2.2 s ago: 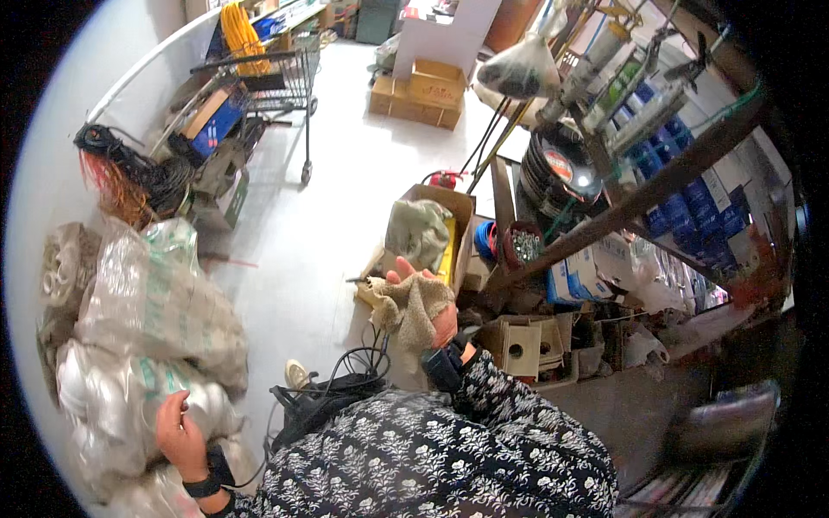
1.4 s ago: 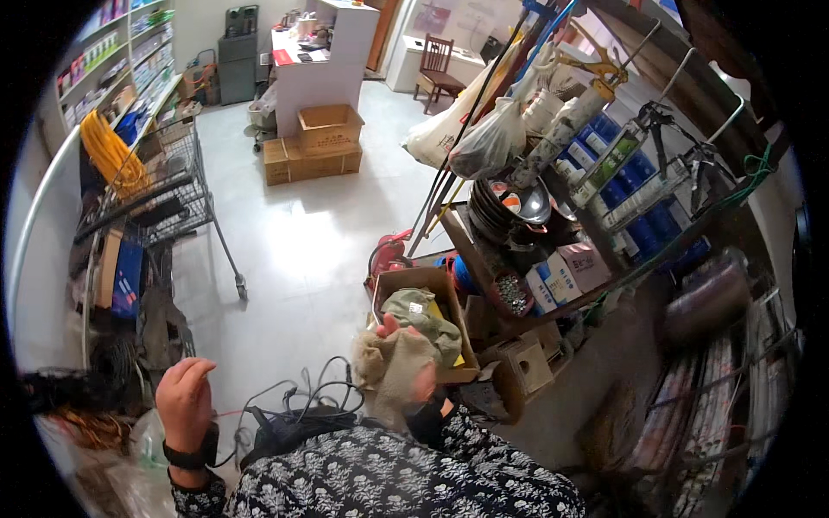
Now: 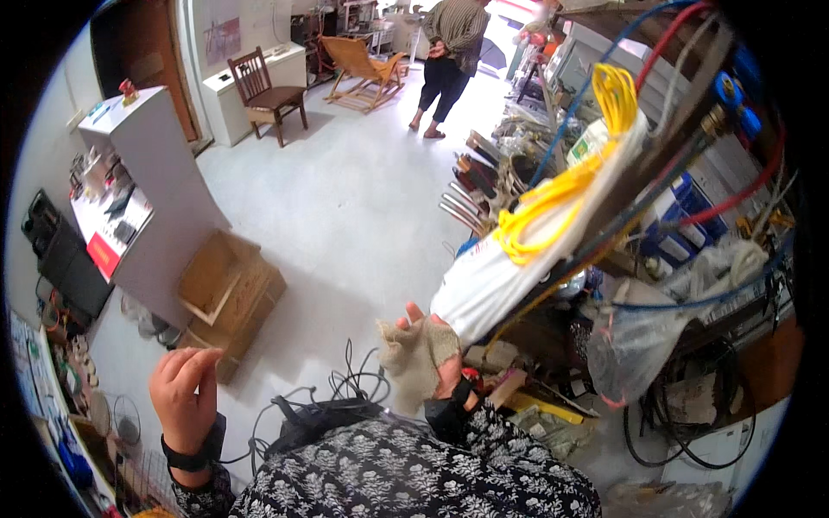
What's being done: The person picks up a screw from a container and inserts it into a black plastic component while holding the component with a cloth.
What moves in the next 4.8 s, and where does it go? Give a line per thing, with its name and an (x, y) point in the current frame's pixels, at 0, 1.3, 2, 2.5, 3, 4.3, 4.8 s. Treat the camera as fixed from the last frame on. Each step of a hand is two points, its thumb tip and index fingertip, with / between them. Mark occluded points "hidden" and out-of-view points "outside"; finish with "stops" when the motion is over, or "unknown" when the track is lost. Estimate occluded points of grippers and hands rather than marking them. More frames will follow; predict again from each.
beige cloth: (414, 359) (459, 257) (434, 276) (428, 278) (441, 272) (450, 231) (447, 234)
small silver screw: hidden hidden hidden (598, 163) (495, 65) (443, 62) (439, 64)
left hand: (208, 364)/(212, 355) (541, 97)/(548, 98) (599, 175)/(600, 181) (600, 161)/(603, 155) (488, 62)/(492, 63) (437, 61)/(444, 63) (434, 62)/(442, 64)
right hand: (438, 317)/(408, 306) (494, 267)/(494, 244) (460, 302)/(473, 273) (454, 307)/(469, 280) (478, 287)/(488, 266) (491, 239)/(494, 210) (486, 242)/(490, 214)

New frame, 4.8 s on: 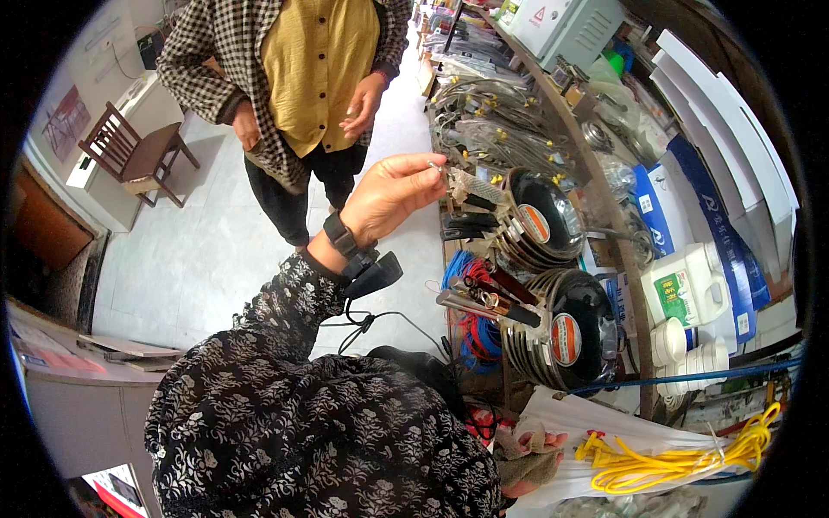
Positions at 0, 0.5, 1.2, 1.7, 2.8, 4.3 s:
beige cloth: (525, 460) (525, 457) (526, 458) (524, 459) (530, 447) (528, 442)
small silver screw: (438, 167) (430, 166) (433, 174) (429, 181) (406, 199) (392, 172)
left hand: (427, 170)/(441, 160) (422, 170)/(437, 157) (425, 178)/(436, 167) (411, 179)/(427, 171) (394, 198)/(401, 199) (379, 174)/(392, 167)
right hand: (564, 456)/(566, 432) (565, 456)/(566, 428) (565, 453)/(564, 429) (560, 449)/(559, 431) (569, 437)/(569, 416) (565, 433)/(565, 410)

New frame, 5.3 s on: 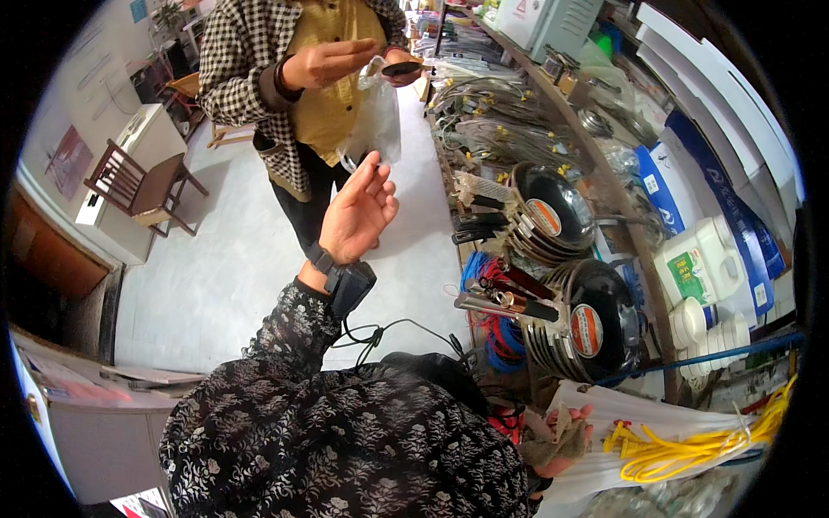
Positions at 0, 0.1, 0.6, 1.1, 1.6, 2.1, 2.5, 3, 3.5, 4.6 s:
beige cloth: (554, 439) (553, 444) (542, 440) (530, 422) (542, 395) (548, 408) (560, 450) (550, 457) (548, 458) (542, 433)
left hand: (359, 167)/(371, 154) (363, 169)/(376, 156) (377, 188)/(389, 168) (379, 187)/(386, 174) (130, 283)/(112, 244) unknown
right hand: (589, 425)/(585, 402) (588, 424)/(583, 401) (584, 432)/(579, 407) (573, 413)/(570, 391) (585, 377)/(578, 352) (598, 393)/(592, 369) (598, 428)/(593, 406) (589, 451)/(588, 429) (589, 448)/(587, 427) (585, 421)/(580, 398)

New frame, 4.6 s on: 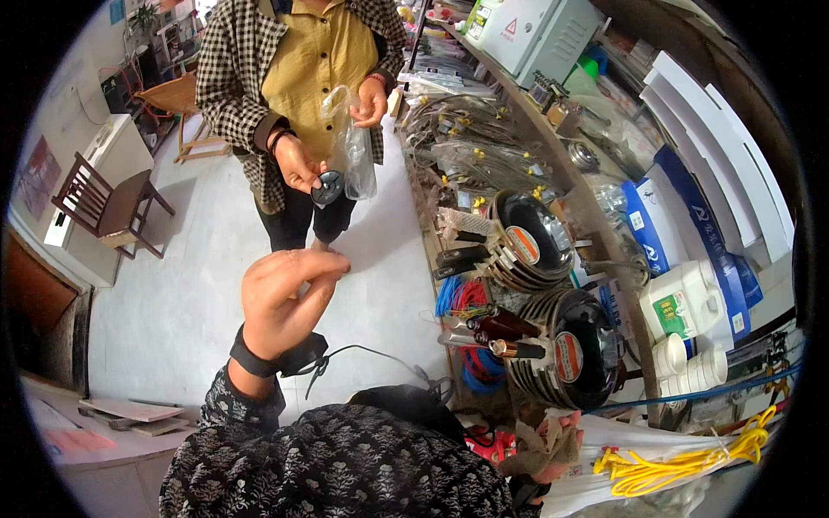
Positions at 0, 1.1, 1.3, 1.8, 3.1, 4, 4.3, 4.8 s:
beige cloth: (541, 447) (593, 420) (595, 420) (598, 436) (594, 427) (470, 344) (482, 339) (491, 341)
small silver screw with nut: hidden hidden hidden hidden (684, 332) (428, 161) (377, 152) (363, 145)
left hand: (325, 270)/(340, 262) (601, 272)/(622, 276) (675, 321)/(687, 327) (668, 332)/(666, 333) (680, 325)/(688, 322) (421, 159)/(428, 164) (368, 151)/(378, 155) (356, 144)/(365, 147)
right hand: (583, 432)/(578, 411) (634, 409)/(635, 384) (632, 408)/(634, 380) (625, 426)/(624, 395) (612, 424)/(615, 398) (501, 319)/(504, 302) (524, 307)/(517, 293) (537, 312)/(529, 299)

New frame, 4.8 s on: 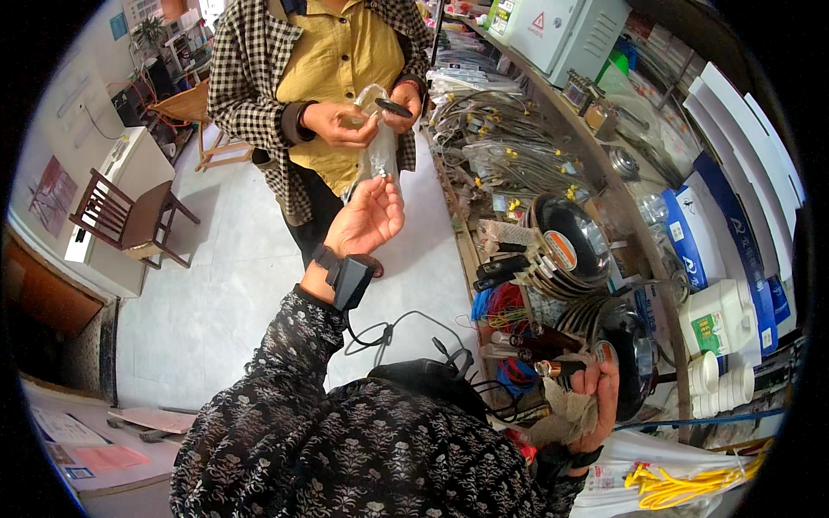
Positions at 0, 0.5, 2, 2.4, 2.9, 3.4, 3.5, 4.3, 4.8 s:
beige cloth: (565, 414) (566, 425) (494, 327) (486, 318) (480, 325) (485, 333) (486, 335) (486, 343) (487, 342)
small silver screw with nut: (386, 177) (393, 178) (471, 266) (468, 265) (464, 269) (470, 278) (469, 280) (471, 287) (474, 286)
left hand: (377, 176)/(389, 179) (386, 179)/(399, 182) (462, 274)/(471, 257) (460, 277)/(464, 257) (458, 282)/(463, 263) (465, 293)/(471, 271) (462, 292)/(469, 271) (465, 301)/(471, 279) (469, 297)/(471, 279)
right hand: (612, 381)/(602, 365) (611, 396)/(604, 381) (483, 273)/(472, 265) (476, 271)/(466, 263) (475, 271)/(462, 267) (481, 280)/(466, 275) (480, 282)/(467, 277) (484, 287)/(469, 284) (486, 288)/(473, 280)

